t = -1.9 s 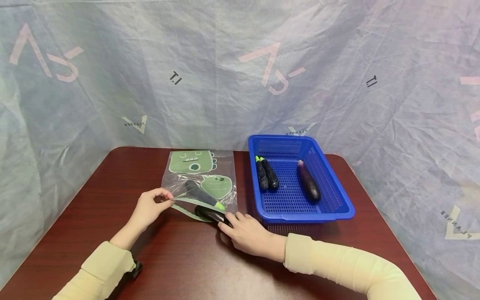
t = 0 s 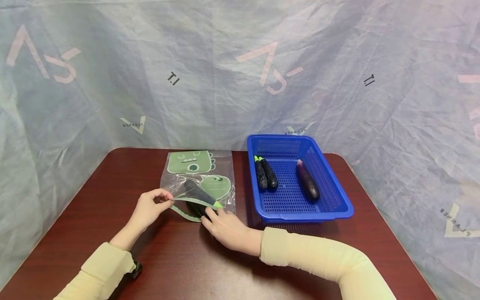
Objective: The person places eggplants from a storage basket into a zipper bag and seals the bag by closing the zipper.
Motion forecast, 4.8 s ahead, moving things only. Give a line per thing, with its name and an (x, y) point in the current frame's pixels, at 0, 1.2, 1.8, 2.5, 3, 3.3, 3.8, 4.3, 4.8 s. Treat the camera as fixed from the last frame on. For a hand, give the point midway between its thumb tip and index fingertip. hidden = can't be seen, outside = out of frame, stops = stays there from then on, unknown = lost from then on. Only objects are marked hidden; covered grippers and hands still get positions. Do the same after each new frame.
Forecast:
glossy dark purple eggplant: (200, 210) (201, 208) (202, 208) (200, 206) (198, 203) (197, 200) (197, 199) stops
right hand: (209, 222) (218, 226) (222, 228) (217, 225) (212, 222) (209, 221) (208, 219) (205, 217) (204, 214)

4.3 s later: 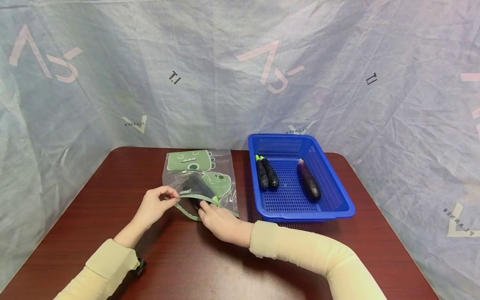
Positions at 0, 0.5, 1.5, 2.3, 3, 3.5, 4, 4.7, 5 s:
right hand: (206, 216) (205, 213) (202, 218) (216, 207) (234, 182) (245, 173) (252, 168) (262, 161) (264, 161)

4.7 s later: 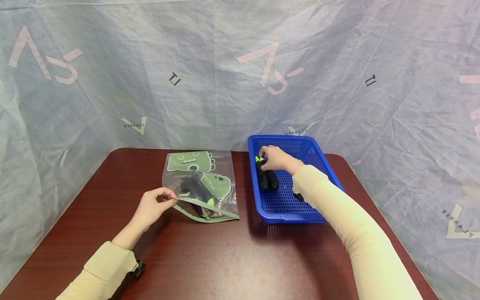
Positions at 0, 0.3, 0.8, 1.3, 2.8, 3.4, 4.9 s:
black eggplant with green stem: (271, 175) (271, 175) (271, 175) (271, 174) (270, 174) (271, 172) (266, 160)
right hand: (262, 162) (264, 162) (267, 166) (269, 168) (270, 173) (271, 168) (262, 155)

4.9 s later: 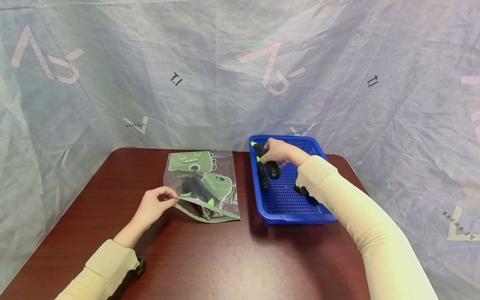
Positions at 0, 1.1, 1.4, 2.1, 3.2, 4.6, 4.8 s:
black eggplant with green stem: (267, 161) (251, 165) (247, 170) (237, 185) (223, 201) (215, 216) (215, 217)
right hand: (263, 155) (248, 161) (244, 166) (235, 181) (225, 203) (216, 215) (214, 217)

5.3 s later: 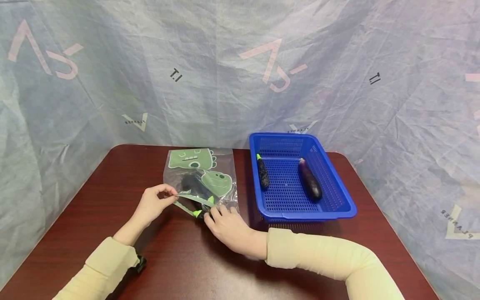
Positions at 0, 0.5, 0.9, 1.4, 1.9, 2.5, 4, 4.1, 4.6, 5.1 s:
black eggplant with green stem: (217, 217) (219, 217) (224, 218) (217, 216) (214, 214) (213, 214) (211, 214) (210, 213) (204, 210) (202, 207)

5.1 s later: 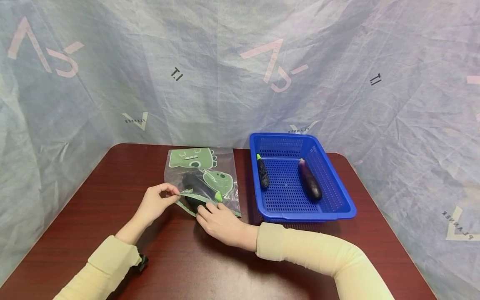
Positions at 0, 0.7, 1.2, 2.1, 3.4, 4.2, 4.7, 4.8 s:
black eggplant with green stem: (202, 207) (201, 204) (201, 203) (197, 199) stops
right hand: (203, 219) (203, 218) (207, 220) (201, 214) (197, 211) (209, 198) (221, 189) (224, 184)

